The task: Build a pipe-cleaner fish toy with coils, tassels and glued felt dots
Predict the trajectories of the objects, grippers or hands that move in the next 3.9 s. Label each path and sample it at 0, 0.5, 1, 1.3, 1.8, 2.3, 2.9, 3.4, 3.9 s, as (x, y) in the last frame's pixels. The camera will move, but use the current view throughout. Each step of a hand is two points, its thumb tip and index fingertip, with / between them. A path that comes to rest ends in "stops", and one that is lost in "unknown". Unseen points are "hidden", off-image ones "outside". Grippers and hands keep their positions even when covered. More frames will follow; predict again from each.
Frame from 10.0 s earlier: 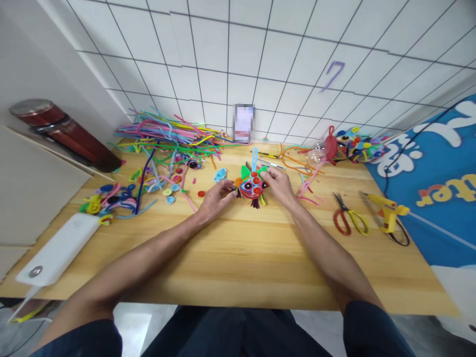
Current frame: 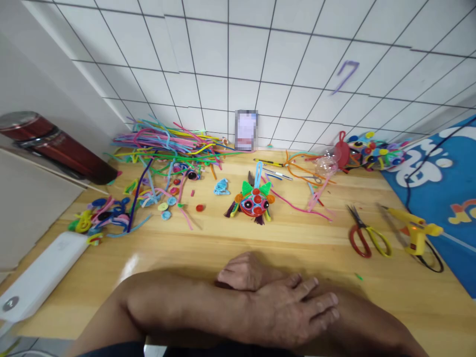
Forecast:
left hand: (305, 319)/(333, 333) (313, 315)/(324, 310) (275, 191)/(274, 200) (236, 141)/(231, 138) (243, 142)/(237, 136) (244, 142)/(236, 135) (253, 148)/(234, 132) (250, 144)/(236, 134) (234, 137)/(234, 138)

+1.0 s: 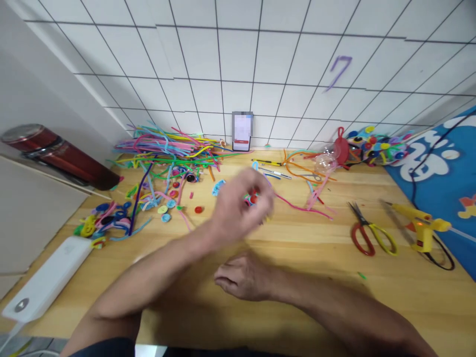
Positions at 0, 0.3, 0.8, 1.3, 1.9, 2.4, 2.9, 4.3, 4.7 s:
left hand: (266, 190)/(265, 199) (233, 142)/(228, 139) (240, 143)/(234, 137) (242, 143)/(233, 136) (250, 148)/(231, 133) (248, 145)/(233, 135) (232, 139)/(232, 139) (235, 137)/(237, 142) (233, 140)/(236, 142)
right hand: (220, 270)/(222, 278) (216, 281)/(218, 281) stops

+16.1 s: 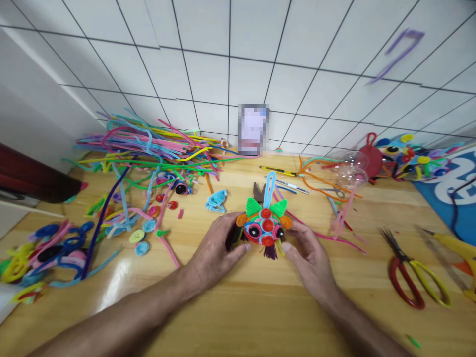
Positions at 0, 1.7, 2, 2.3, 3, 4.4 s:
red pipe-cleaner fish toy with tassels: (264, 229) (262, 219) (264, 223) stops
left hand: (249, 243)/(248, 216) (254, 235)/(247, 212) (224, 227)/(225, 215) (194, 227)/(198, 223) (173, 177)/(173, 180) (179, 171)/(184, 174)
right hand: (282, 241)/(283, 225) (279, 236)/(276, 217) (294, 237)/(291, 218) (340, 306)/(328, 268) outside outside

